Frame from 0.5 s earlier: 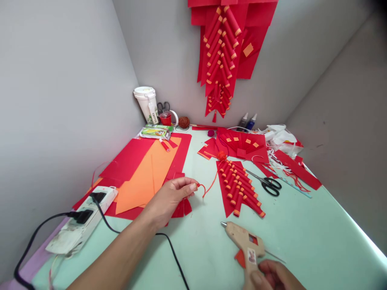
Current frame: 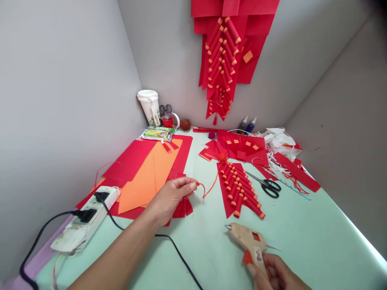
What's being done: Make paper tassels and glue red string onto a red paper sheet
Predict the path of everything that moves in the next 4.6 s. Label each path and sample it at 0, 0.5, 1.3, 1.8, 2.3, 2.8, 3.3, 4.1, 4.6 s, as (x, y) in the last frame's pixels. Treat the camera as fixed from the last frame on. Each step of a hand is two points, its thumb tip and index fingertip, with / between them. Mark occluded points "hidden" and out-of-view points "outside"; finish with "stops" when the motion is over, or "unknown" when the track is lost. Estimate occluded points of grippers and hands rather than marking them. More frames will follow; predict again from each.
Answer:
beige hot glue gun: hidden (270, 216) (230, 193) (230, 194) stops

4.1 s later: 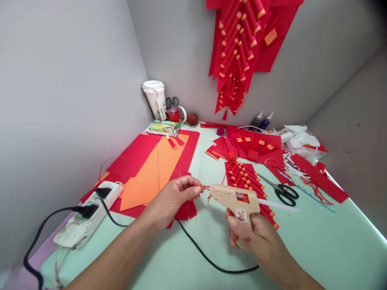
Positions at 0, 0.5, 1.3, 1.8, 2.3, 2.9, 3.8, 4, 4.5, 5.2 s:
red paper tassel with orange band and red string: (201, 188) (201, 189) (201, 189) (193, 179) (188, 174) (189, 177) (212, 206) stops
beige hot glue gun: (238, 202) (238, 203) (237, 204) (239, 217) (199, 217) (204, 221) stops
left hand: (203, 188)/(200, 191) (203, 188)/(200, 191) (203, 188)/(200, 191) (195, 179)/(194, 181) (189, 175)/(188, 176) (190, 177)/(190, 179) (215, 208)/(211, 206) (215, 210)/(212, 208) (217, 214)/(211, 209) (218, 214)/(214, 210)
right hand: (228, 217)/(234, 242) (228, 217)/(236, 246) (229, 219)/(237, 250) (230, 228)/(225, 241) (195, 216)/(191, 236) (210, 227)/(214, 239) (224, 211)/(223, 199) (224, 212)/(223, 203) (228, 214)/(224, 200) (222, 219)/(221, 204)

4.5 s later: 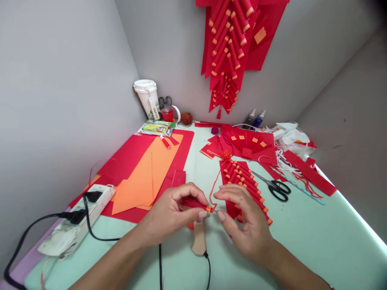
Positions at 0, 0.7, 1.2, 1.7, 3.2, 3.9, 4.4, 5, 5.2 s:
red paper tassel with orange band and red string: (206, 209) (206, 209) (201, 204) (205, 217) (204, 219) (208, 222) (206, 221) stops
left hand: (210, 214)/(205, 209) (211, 214)/(208, 209) (204, 205)/(204, 204) (207, 218)/(209, 216) (204, 220)/(206, 220) (207, 224)/(210, 224) (205, 223)/(208, 223) (202, 219)/(205, 219) (203, 221)/(206, 220)
right hand: (222, 213)/(217, 199) (216, 219)/(214, 203) (216, 214)/(218, 198) (229, 220)/(223, 202) (226, 219)/(213, 207) (227, 221)/(216, 216) (227, 220)/(217, 217) (215, 225)/(212, 215) (214, 223)/(213, 219)

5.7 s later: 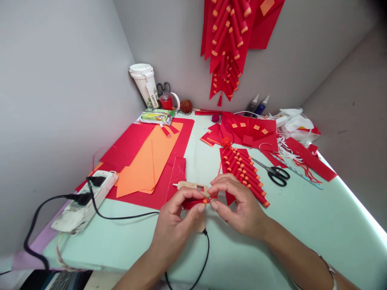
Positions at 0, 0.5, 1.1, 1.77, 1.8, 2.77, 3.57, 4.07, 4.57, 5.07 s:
red paper tassel with orange band and red string: (201, 201) (201, 202) (202, 203) (204, 204) (204, 204) (205, 212) (206, 204) (210, 203) (212, 206) (233, 197)
left hand: (203, 205)/(203, 200) (205, 206)/(203, 202) (206, 205)/(204, 202) (206, 207)/(204, 206) (206, 207)/(205, 206) (205, 215)/(210, 215) (208, 208)/(203, 209) (210, 209)/(207, 208) (208, 217)/(206, 215) (207, 231)/(217, 228)
right hand: (214, 203)/(210, 195) (213, 203)/(211, 199) (212, 206)/(210, 203) (212, 206)/(209, 198) (212, 206)/(209, 196) (231, 190)/(226, 197) (209, 215)/(205, 214) (212, 207)/(209, 203) (217, 207)/(214, 204) (239, 187)/(234, 183)

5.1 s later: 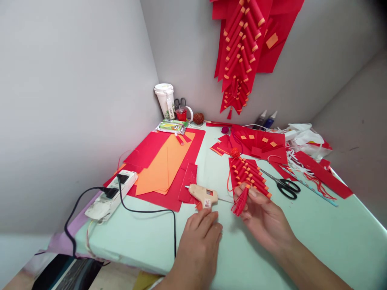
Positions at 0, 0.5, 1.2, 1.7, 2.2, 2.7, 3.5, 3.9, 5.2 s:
red paper tassel with orange band and red string: (241, 200) (240, 201) (236, 203) (226, 193) (226, 191) (225, 192) (213, 181) (212, 182) (220, 194)
beige hot glue gun: (205, 197) (191, 181) (193, 174) (197, 163) stops
large black-handled scissors: (281, 184) (281, 184) (281, 184) (281, 184) (281, 184) (281, 184) (279, 181) (281, 183) (249, 207)
left hand: (216, 232)/(226, 230) (196, 208)/(203, 201) (194, 193)/(202, 193) (209, 179)/(211, 177) (229, 199)/(222, 193) (225, 195)/(220, 198) (215, 182)/(213, 184) (214, 182)/(212, 184) (221, 194)/(220, 197)
right hand: (248, 190)/(243, 188) (245, 191)/(242, 191) (242, 194)/(237, 192) (230, 186)/(229, 187) (225, 193)/(226, 194) (222, 198)/(225, 197) (290, 186)/(284, 182) (293, 190)/(285, 180) (263, 218)/(241, 203)

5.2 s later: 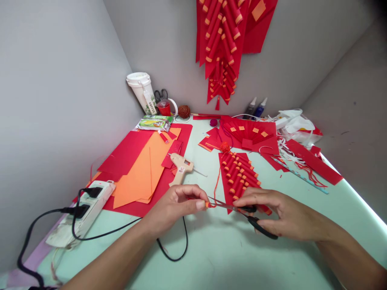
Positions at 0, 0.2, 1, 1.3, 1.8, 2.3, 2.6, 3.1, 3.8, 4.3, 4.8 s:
red paper tassel with orange band and red string: (206, 205) (207, 206) (209, 209) (210, 210) (204, 195) (199, 190) (198, 188) (194, 184) (195, 184) (192, 182) (196, 185)
large black-handled scissors: (241, 212) (240, 212) (239, 214) (239, 214) (248, 195) (243, 203) (238, 201) (233, 198) (229, 192) stops
left hand: (208, 204)/(207, 207) (209, 206)/(208, 207) (211, 209)/(212, 210) (211, 209)/(212, 210) (204, 195)/(205, 197) (200, 193)/(199, 187) (199, 192)/(198, 188) (197, 185)/(195, 186) (197, 186)/(198, 185) (195, 182)/(195, 183) (198, 185)/(199, 185)
right hand: (256, 223)/(232, 209) (255, 224)/(231, 210) (255, 227)/(229, 214) (254, 225)/(230, 215) (251, 208)/(237, 189) (254, 211)/(233, 195) (252, 212)/(232, 197) (248, 207)/(235, 195) (241, 204)/(231, 191) (243, 201)/(233, 190) (243, 200)/(233, 189)

